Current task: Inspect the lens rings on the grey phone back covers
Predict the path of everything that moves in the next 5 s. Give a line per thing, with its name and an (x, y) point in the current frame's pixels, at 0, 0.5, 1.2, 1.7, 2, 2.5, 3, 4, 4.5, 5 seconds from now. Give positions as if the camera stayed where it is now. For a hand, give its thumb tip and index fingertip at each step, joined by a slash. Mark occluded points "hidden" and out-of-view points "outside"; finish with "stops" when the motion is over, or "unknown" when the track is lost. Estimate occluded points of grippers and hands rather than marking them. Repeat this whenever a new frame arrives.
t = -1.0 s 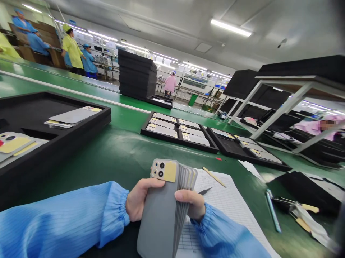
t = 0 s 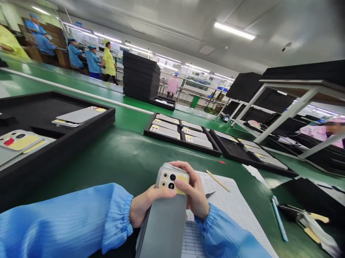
stack of grey phone back covers: (165, 215) (165, 218) (167, 221) (167, 221) (166, 221) (167, 221) (166, 222) (167, 215) (164, 220) (158, 215)
black tweezers: (210, 195) (210, 195) (210, 195) (210, 195) (210, 195) (210, 195) (210, 195) (210, 195) (210, 195) (209, 159)
left hand: (176, 191)/(187, 199) (179, 200)/(183, 191) (177, 204)/(187, 196) (179, 206)/(186, 191) (179, 209)/(189, 193) (179, 208)/(188, 196) (180, 208)/(188, 192) (180, 199)/(181, 187) (177, 199)/(182, 194) (172, 197)/(179, 189)
right hand: (176, 180)/(174, 167) (174, 176)/(174, 180) (178, 174)/(176, 181) (174, 182)/(175, 180) (177, 185)/(173, 179) (179, 186)/(174, 179) (179, 188)/(175, 179) (175, 180)/(172, 177) (215, 194)/(206, 188) (200, 161)/(198, 159)

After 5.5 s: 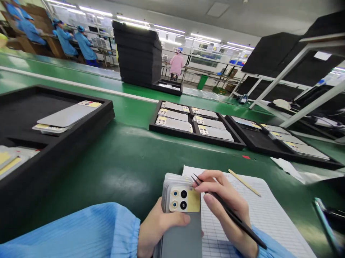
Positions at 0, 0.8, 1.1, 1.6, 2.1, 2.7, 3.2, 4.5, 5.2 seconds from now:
stack of grey phone back covers: (181, 224) (182, 235) (182, 235) (182, 238) (183, 239) stops
black tweezers: (229, 211) (219, 230) (225, 228) (223, 228) (223, 228) (225, 231) (224, 230) (224, 231) (225, 233)
left hand: (192, 218)/(193, 195) (198, 230)/(202, 207) (197, 237)/(204, 214) (197, 238)/(201, 208) (196, 238)/(196, 205) (198, 240)/(202, 210) (196, 242)/(196, 210) (201, 241)/(205, 212) (199, 244)/(203, 209)
right hand: (207, 196)/(199, 194) (206, 226)/(212, 217) (203, 222)/(210, 215) (201, 215)/(205, 212) (203, 215)/(205, 212) (202, 218)/(206, 215) (205, 217)/(208, 215) (204, 219)/(208, 217) (205, 220)/(208, 218)

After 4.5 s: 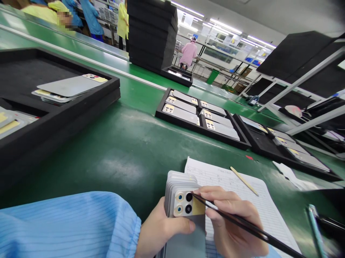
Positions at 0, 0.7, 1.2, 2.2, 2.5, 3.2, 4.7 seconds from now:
black tweezers: (248, 226) (248, 228) (250, 226) (253, 227) (254, 227) (252, 229) (246, 212)
left hand: (204, 229)/(210, 202) (201, 231)/(208, 199) (198, 231)/(207, 200) (197, 229)/(200, 204) (200, 233)/(205, 203) (200, 231)/(207, 200) (201, 218)/(200, 194)
right hand: (212, 210)/(218, 208) (212, 211)/(218, 209) (212, 210)/(217, 206) (213, 208)/(219, 206) (214, 208)/(217, 206) (214, 211)/(219, 209) (203, 197)/(211, 196)

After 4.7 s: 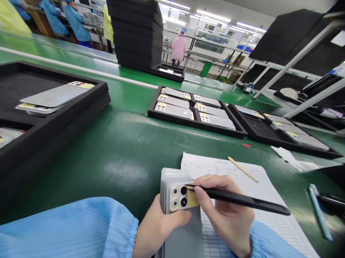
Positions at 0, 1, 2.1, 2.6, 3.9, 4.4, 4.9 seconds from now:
black tweezers: (238, 200) (233, 187) (235, 184) (237, 194) (246, 203) (246, 206) (239, 236)
left hand: (196, 212)/(195, 188) (192, 214)/(195, 198) (195, 213)/(198, 187) (192, 214)/(195, 192) (195, 216)/(199, 183) (196, 217)/(201, 186) (199, 232)/(208, 194)
right hand: (198, 191)/(203, 189) (195, 184)/(203, 190) (201, 192)/(206, 183) (195, 197)/(204, 189) (201, 203)/(210, 194) (196, 198)/(206, 192) (205, 233)/(210, 218)

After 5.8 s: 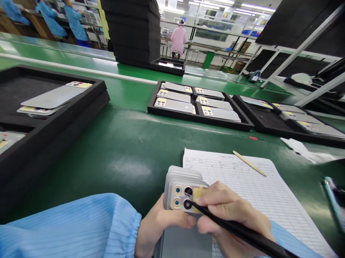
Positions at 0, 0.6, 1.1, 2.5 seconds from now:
black tweezers: (246, 233) (247, 232) (270, 208) (212, 177)
right hand: (199, 224)/(208, 216) (200, 219)/(208, 215) (251, 208)/(232, 213) (192, 184)/(193, 183)

